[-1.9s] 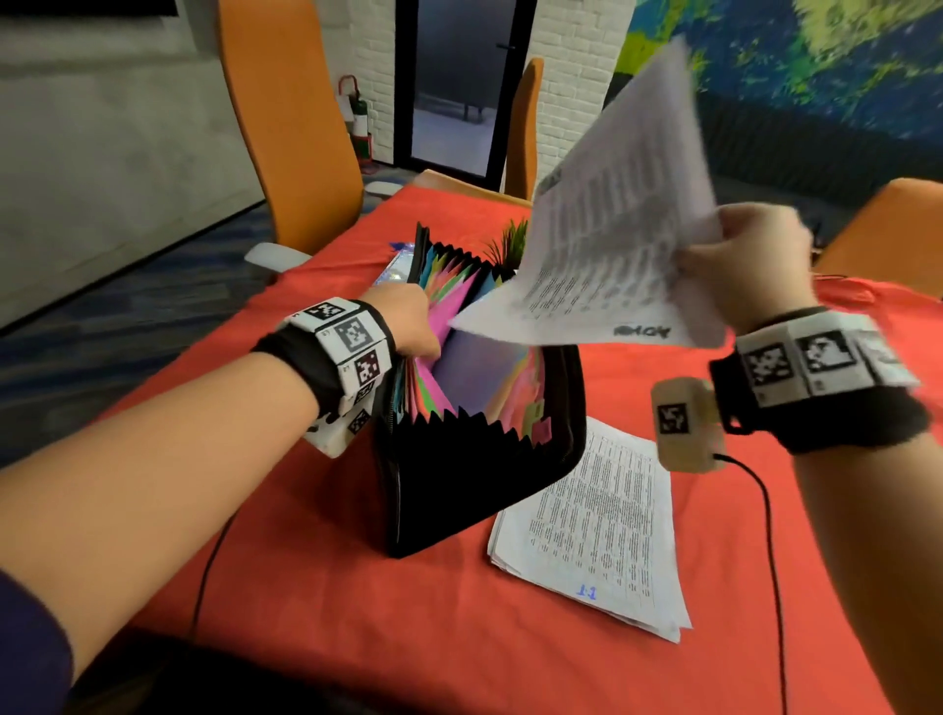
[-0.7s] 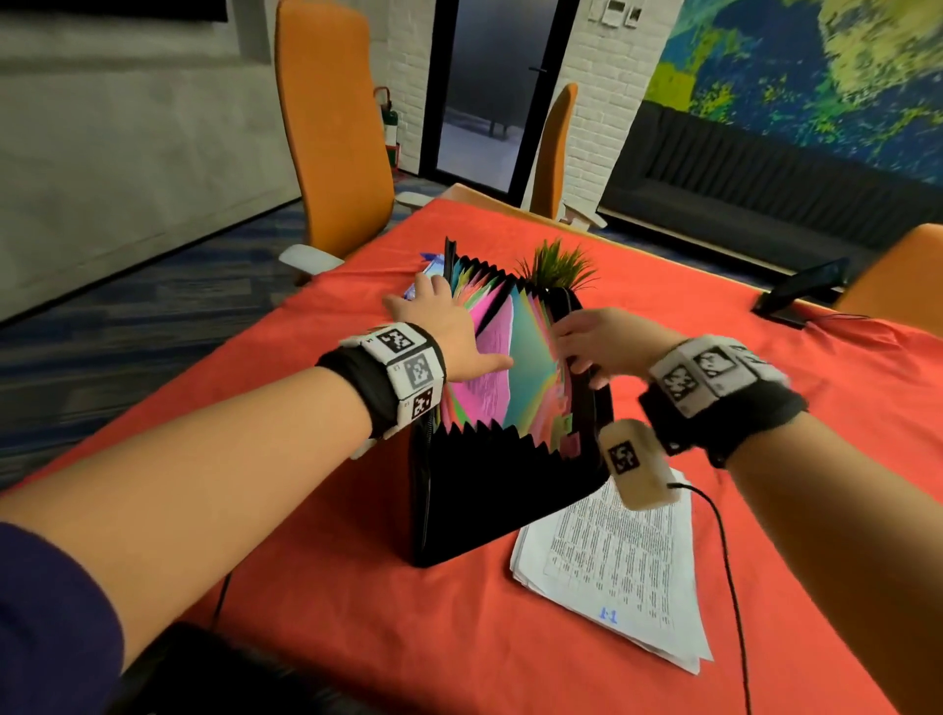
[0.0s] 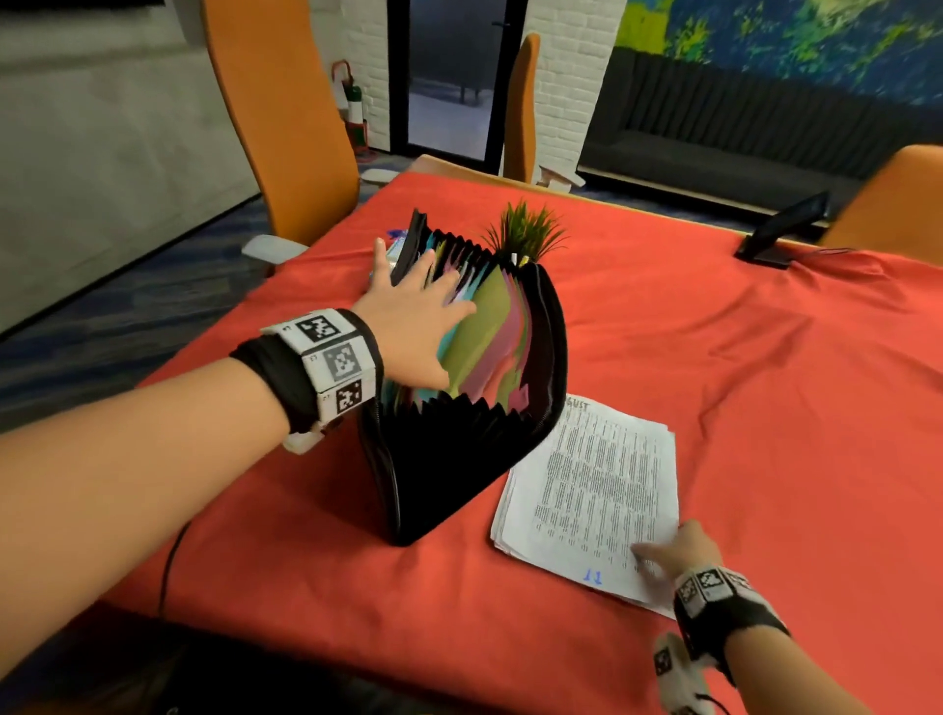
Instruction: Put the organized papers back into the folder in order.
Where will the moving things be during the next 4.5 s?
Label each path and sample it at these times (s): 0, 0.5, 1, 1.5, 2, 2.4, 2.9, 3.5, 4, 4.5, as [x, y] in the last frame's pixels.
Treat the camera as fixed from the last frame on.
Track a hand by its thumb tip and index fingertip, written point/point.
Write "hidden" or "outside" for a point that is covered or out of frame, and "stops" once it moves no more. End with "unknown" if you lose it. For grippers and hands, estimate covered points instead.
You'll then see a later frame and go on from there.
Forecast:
black accordion folder: [464, 383] [454, 379] [451, 379] [473, 378] [457, 397] [453, 383] [443, 378] [447, 378] [454, 375] [456, 378]
August papers: [597, 494] [650, 497] [685, 505] [753, 255] [505, 269] hidden hidden hidden hidden hidden
September papers: hidden hidden [587, 504] [587, 504] [587, 504] [587, 504] [587, 504] [614, 494] [654, 495] [647, 511]
left hand: [443, 378]/[470, 305] [402, 334]/[402, 337] [390, 334]/[401, 335] [418, 336]/[423, 327] [419, 332]/[411, 324] [417, 333]/[416, 320] [396, 328]/[486, 328] [446, 317]/[435, 337] [411, 324]/[416, 329] [411, 327]/[417, 332]
right hand: [632, 554]/[673, 545] [726, 540]/[721, 544] [761, 536]/[761, 520] [834, 286]/[841, 293] [587, 273]/[585, 274] [452, 348]/[475, 352] [653, 393]/[645, 392] [684, 546]/[695, 538] [739, 521]/[737, 524] [723, 543]/[715, 537]

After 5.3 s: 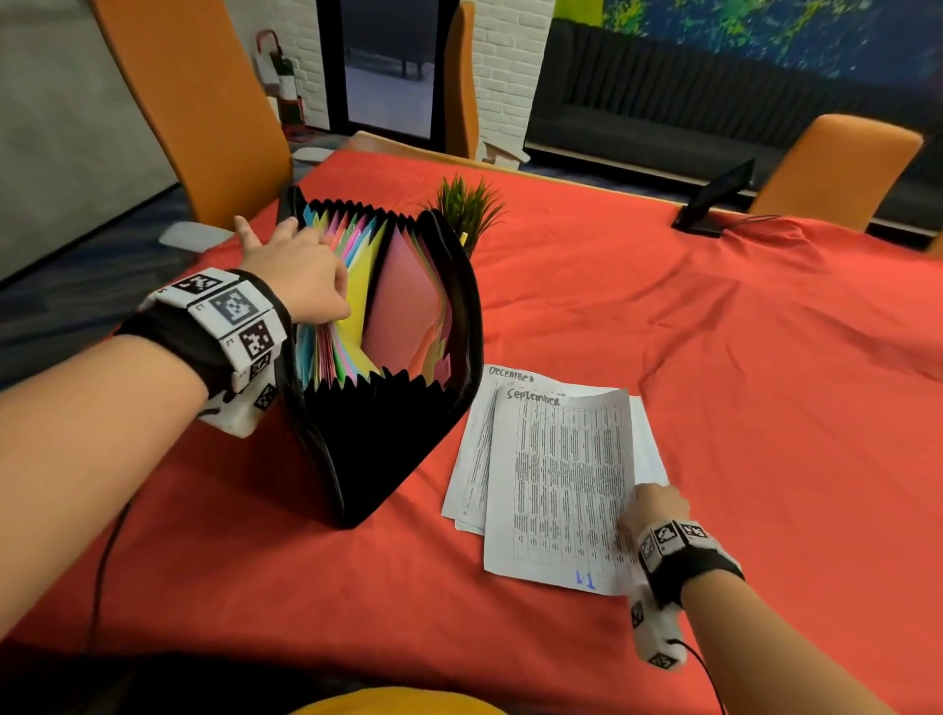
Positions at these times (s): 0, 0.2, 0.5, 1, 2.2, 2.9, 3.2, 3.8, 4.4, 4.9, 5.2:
black accordion folder: [383, 361] [383, 361] [384, 360] [397, 360] [371, 366] [370, 359] [374, 359] [363, 360] [373, 362] stops
September papers: [563, 484] [566, 485] [584, 479] [662, 244] hidden hidden hidden hidden hidden hidden hidden
October papers: hidden hidden hidden [584, 481] [584, 481] [584, 481] [576, 476] [599, 461] [616, 395] [580, 447] [613, 481]
left hand: [334, 314]/[336, 315] [336, 314]/[337, 315] [334, 313]/[336, 314] [344, 312]/[352, 311] [325, 310]/[339, 301] [328, 314]/[421, 321] [356, 317]/[362, 335] [325, 316]/[331, 308] stops
right hand: [635, 506]/[636, 507] [632, 520]/[637, 520] [656, 508]/[658, 489] [724, 272]/[733, 277] [379, 359]/[388, 360] [603, 520]/[659, 501] [642, 530]/[654, 521] [678, 496]/[674, 499] [718, 423]/[700, 409] [683, 450]/[677, 445] [709, 482]/[702, 477]

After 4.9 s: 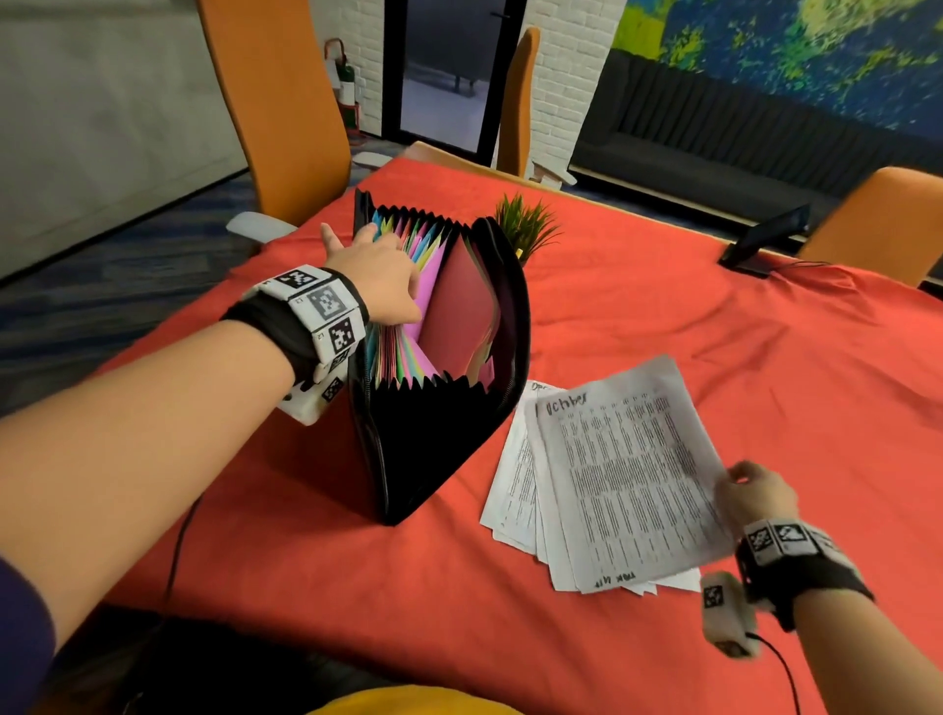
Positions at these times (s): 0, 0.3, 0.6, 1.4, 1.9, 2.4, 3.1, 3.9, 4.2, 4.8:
black accordion folder: [436, 363] [435, 364] [442, 364] [430, 365] [424, 362] [438, 363] [426, 362] [427, 389] [430, 386] [430, 373]
October papers: [631, 472] [661, 510] [639, 518] [631, 527] [627, 528] [627, 528] [631, 510] [505, 201] [454, 255] hidden
left hand: [403, 313]/[408, 308] [402, 313]/[409, 308] [414, 314]/[416, 309] [407, 317]/[408, 307] [410, 316]/[412, 309] [419, 318]/[421, 310] [406, 315]/[413, 307] [408, 321]/[389, 310] [410, 318]/[385, 307] [398, 315]/[450, 296]
right hand: [729, 488]/[721, 482] [752, 524]/[744, 518] [707, 548]/[706, 537] [695, 556]/[694, 559] [691, 542]/[685, 536] [696, 537]/[684, 537] [684, 531]/[670, 508] [579, 183]/[574, 183] [494, 224]/[502, 224] [458, 345]/[424, 341]

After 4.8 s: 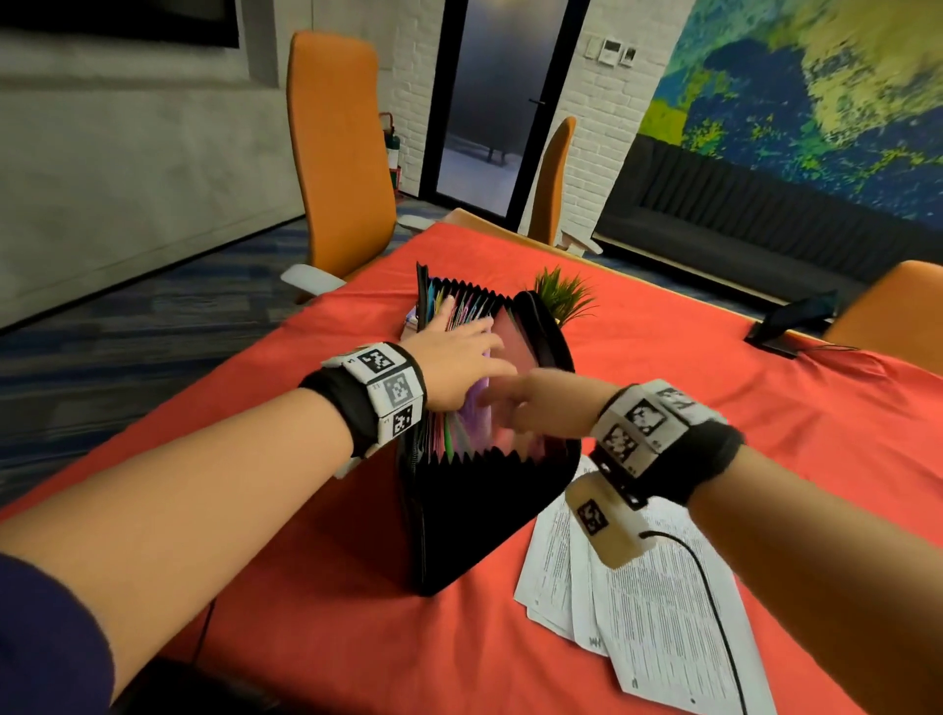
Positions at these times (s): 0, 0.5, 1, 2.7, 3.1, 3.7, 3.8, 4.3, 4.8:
black accordion folder: [483, 442] [474, 437] [485, 437] [490, 440] [500, 445] [504, 444] [500, 444] [486, 438] [476, 442]
November papers: [670, 604] [670, 604] [670, 604] [721, 545] [737, 459] [766, 297] [748, 289] [714, 268] [633, 304]
left hand: [458, 385]/[506, 369] [442, 382]/[524, 377] [455, 389]/[513, 405] [469, 389]/[515, 390] [527, 425]/[547, 358] [519, 428]/[498, 398] [521, 429]/[491, 396] [477, 411]/[469, 405] [465, 422]/[514, 425]
right hand: [516, 419]/[482, 412] [688, 575]/[722, 565] [707, 676]/[750, 657] [745, 583]/[751, 597] unknown

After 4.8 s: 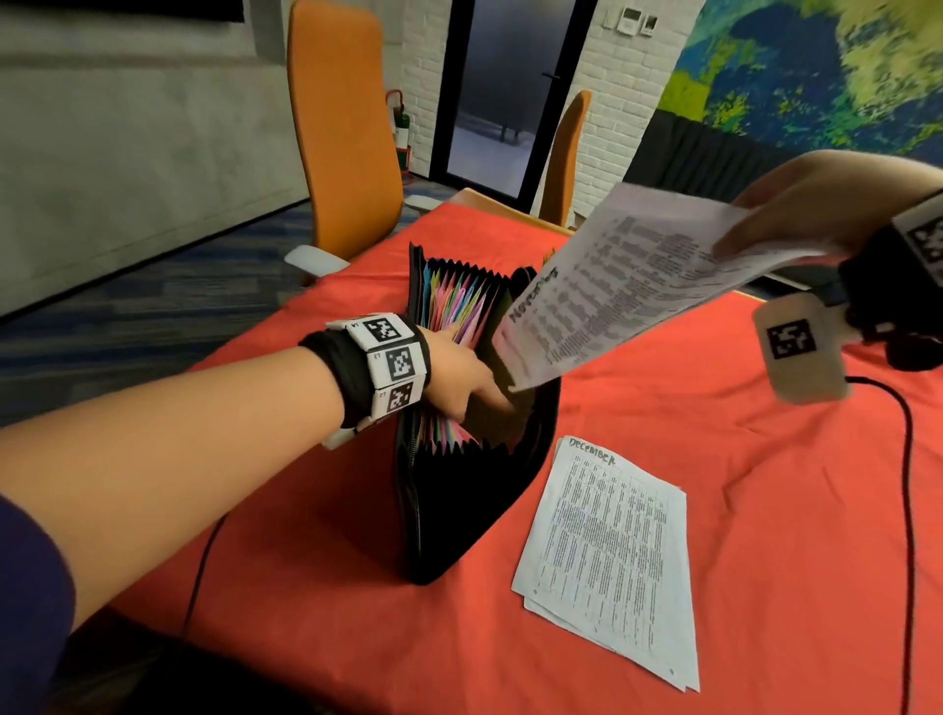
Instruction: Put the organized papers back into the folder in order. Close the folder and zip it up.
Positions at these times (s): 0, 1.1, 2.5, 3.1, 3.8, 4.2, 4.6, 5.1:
black accordion folder: [471, 427] [491, 432] [485, 427] [482, 422] [486, 431] [475, 433] [481, 430] [513, 431]
December papers: [613, 554] [613, 554] [620, 548] [771, 278] [569, 293] [541, 298] hidden hidden
left hand: [460, 407]/[512, 411] [510, 392]/[530, 370] [492, 405]/[485, 398] [467, 395]/[527, 410] [500, 391]/[486, 404] [493, 381]/[483, 405] [495, 382]/[478, 405] [457, 296]/[462, 264]
right hand: [704, 265]/[719, 246] [516, 436]/[507, 425] [672, 614]/[681, 613] [836, 314]/[851, 289] [605, 250]/[639, 248] [599, 299]/[616, 292] [535, 373]/[552, 368] [591, 415]/[571, 415]

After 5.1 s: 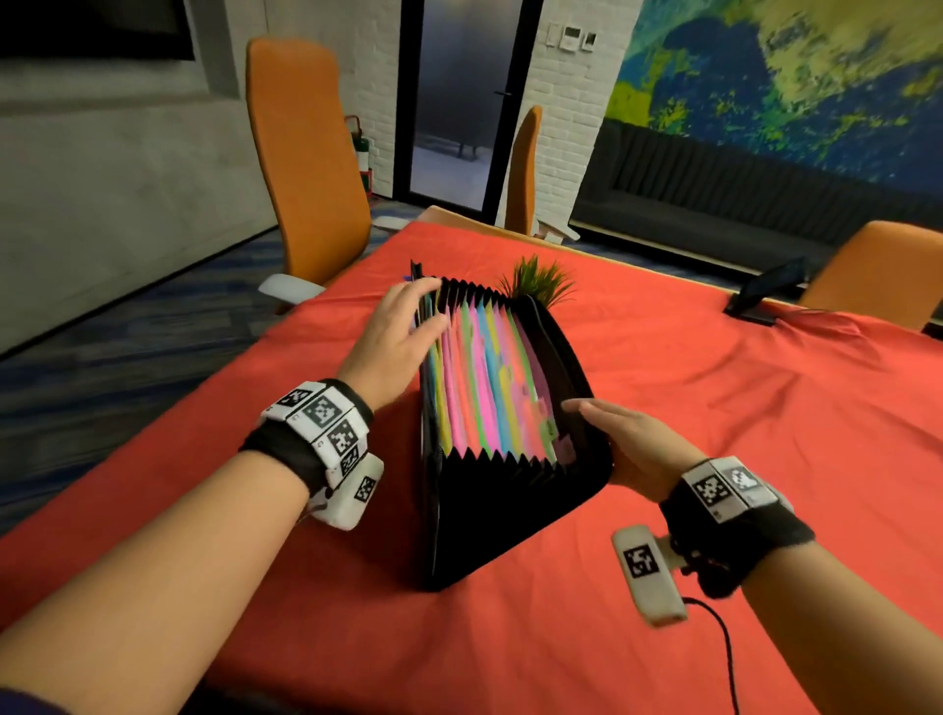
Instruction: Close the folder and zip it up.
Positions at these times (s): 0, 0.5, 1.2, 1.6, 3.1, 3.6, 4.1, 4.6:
black accordion folder: [504, 431] [519, 478] [550, 507] [569, 493] [548, 518] stops
left hand: [441, 309]/[441, 279] [500, 473]/[492, 460] [492, 456]/[495, 444] [519, 439]/[528, 409] [545, 500]/[527, 458] [552, 505]/[530, 459] [551, 510]/[530, 460] [541, 504]/[513, 454]
right hand: [575, 408]/[556, 410] [598, 526]/[589, 497] [612, 404]/[609, 405] [557, 322]/[555, 340] [648, 451]/[640, 452] [664, 495]/[649, 493] [668, 520]/[655, 518] [649, 595]/[628, 590]

